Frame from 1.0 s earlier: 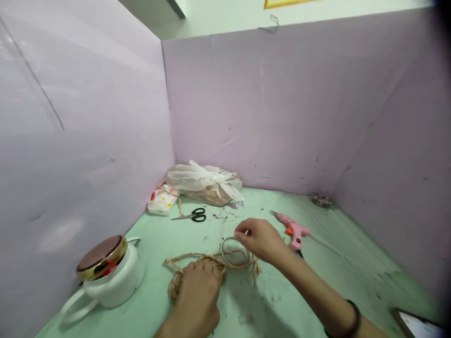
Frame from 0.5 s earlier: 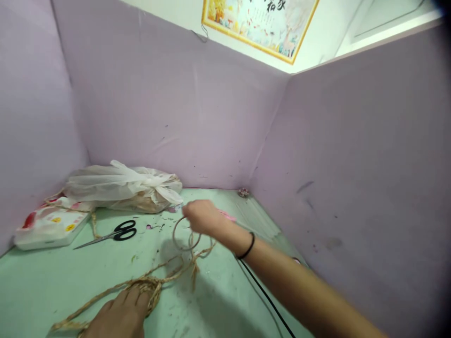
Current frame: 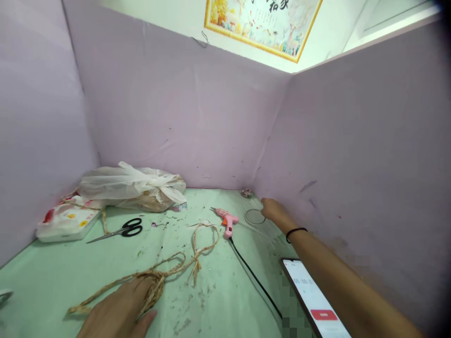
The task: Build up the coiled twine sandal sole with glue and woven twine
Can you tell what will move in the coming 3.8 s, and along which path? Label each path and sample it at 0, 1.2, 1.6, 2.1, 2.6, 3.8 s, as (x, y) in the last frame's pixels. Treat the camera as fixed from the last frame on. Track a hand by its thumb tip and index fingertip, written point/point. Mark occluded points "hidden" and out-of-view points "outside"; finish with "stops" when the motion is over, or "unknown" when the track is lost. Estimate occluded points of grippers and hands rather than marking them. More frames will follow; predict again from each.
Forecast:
coiled twine sandal sole: (147, 289) (147, 305) (142, 301) (143, 307) (169, 315) (173, 302)
left hand: (146, 307)/(156, 283) (148, 278)/(156, 274) (145, 281)/(148, 277) (148, 281)/(146, 284) (154, 288)/(171, 278) (171, 298)/(173, 286)
right hand: (261, 207)/(262, 203) (169, 288)/(173, 269) (187, 279)/(187, 267) (200, 275)/(197, 257) (172, 306)/(175, 272) (198, 265)/(191, 276)

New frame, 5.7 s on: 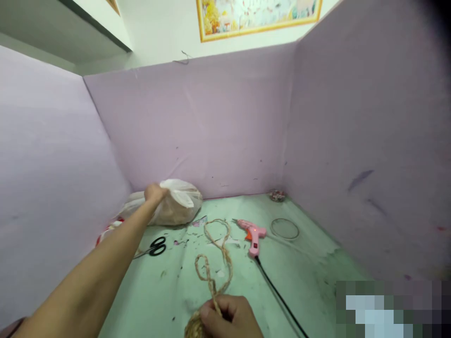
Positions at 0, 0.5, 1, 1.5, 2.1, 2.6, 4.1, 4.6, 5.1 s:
coiled twine sandal sole: hidden outside outside outside outside (203, 315) (202, 301) (202, 301) (198, 305)
knotted white plastic bag: (171, 203) (164, 204) (155, 206) (150, 209) stops

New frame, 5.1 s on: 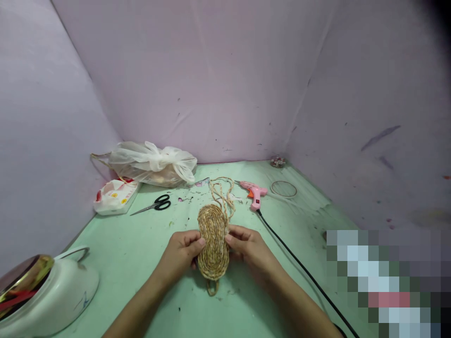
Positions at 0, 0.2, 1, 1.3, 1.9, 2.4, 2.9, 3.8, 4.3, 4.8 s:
coiled twine sandal sole: (213, 242) (194, 283) (214, 265) (204, 269) (205, 277) (207, 276) (210, 266) (209, 262) (194, 250) (189, 246)
left hand: (210, 242)/(205, 257) (165, 289)/(171, 300) (175, 198)/(173, 184) (194, 233)/(196, 230) (198, 237)/(199, 233) (206, 249)/(211, 242) (210, 255)/(215, 238) (214, 258)/(214, 256) (195, 237)/(195, 235) (191, 233)/(190, 231)
right hand: (220, 237)/(215, 241) (207, 268)/(205, 273) (225, 251)/(214, 250) (213, 261)/(208, 259) (213, 247)/(208, 251) (218, 245)/(215, 240) (218, 237)/(217, 239) (219, 233)/(216, 239) (253, 197)/(260, 205) (246, 190)/(244, 190)

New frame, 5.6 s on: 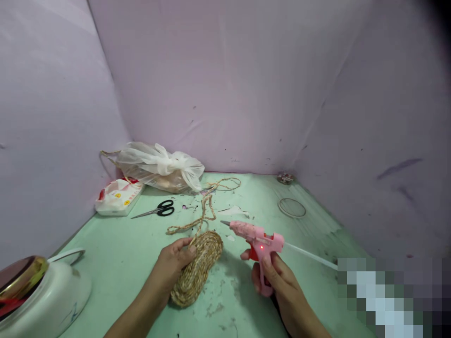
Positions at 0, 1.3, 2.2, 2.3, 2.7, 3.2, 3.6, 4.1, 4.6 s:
coiled twine sandal sole: (197, 269) (199, 276) (200, 277) (199, 277) (200, 274) (200, 272) (200, 267) (200, 263) (198, 262)
pink hot glue gun: (261, 245) (250, 258) (252, 258) (252, 258) (254, 255) (256, 256) (258, 255) (258, 253) (260, 252)
left hand: (201, 246)/(201, 242) (202, 260)/(207, 252) (204, 257)/(209, 249) (203, 257)/(209, 248) (201, 256)/(207, 250) (200, 256)/(207, 251) (197, 255)/(204, 248) (197, 254)/(203, 246) (194, 251)/(198, 242)
right hand: (262, 253)/(246, 255) (251, 273)/(245, 285) (253, 274)/(253, 296) (253, 275)/(251, 293) (255, 272)/(248, 284) (257, 272)/(249, 283) (257, 271)/(253, 288) (258, 268)/(259, 289) (260, 265)/(260, 284)

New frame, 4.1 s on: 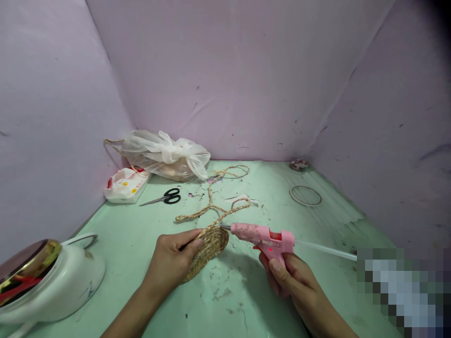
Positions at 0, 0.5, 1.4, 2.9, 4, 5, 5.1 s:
coiled twine sandal sole: (206, 250) (205, 249) (200, 252) (210, 273) (207, 272) (221, 302) (220, 302)
pink hot glue gun: (268, 242) (270, 241) (269, 221) (262, 219) stops
left hand: (203, 241)/(209, 233) (200, 238)/(205, 230) (202, 233)/(198, 232) (212, 254)/(216, 247) (209, 248)/(211, 232) (199, 266)/(203, 249) (202, 275)/(211, 250)
right hand: (269, 257)/(269, 278) (271, 255)/(270, 273) (267, 218)/(268, 232) (245, 224)/(228, 223) (244, 227)/(226, 226) (223, 251)/(209, 239) (224, 252)/(212, 243)

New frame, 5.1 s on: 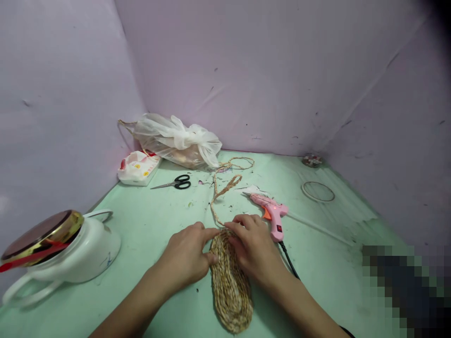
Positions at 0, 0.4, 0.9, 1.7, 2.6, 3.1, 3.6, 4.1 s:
left hand: (214, 255)/(221, 234) (215, 256)/(222, 237) (213, 255)/(212, 245) (215, 258)/(222, 242) (209, 264)/(203, 275) (218, 258)/(203, 274) (220, 252)/(207, 265) (226, 264)/(210, 266)
right hand: (235, 237)/(223, 228) (233, 238)/(225, 236) (234, 238)/(230, 235) (232, 239)/(232, 236) (259, 271)/(250, 272) (255, 271)/(245, 274) (250, 267)/(248, 274) (250, 267)/(248, 271)

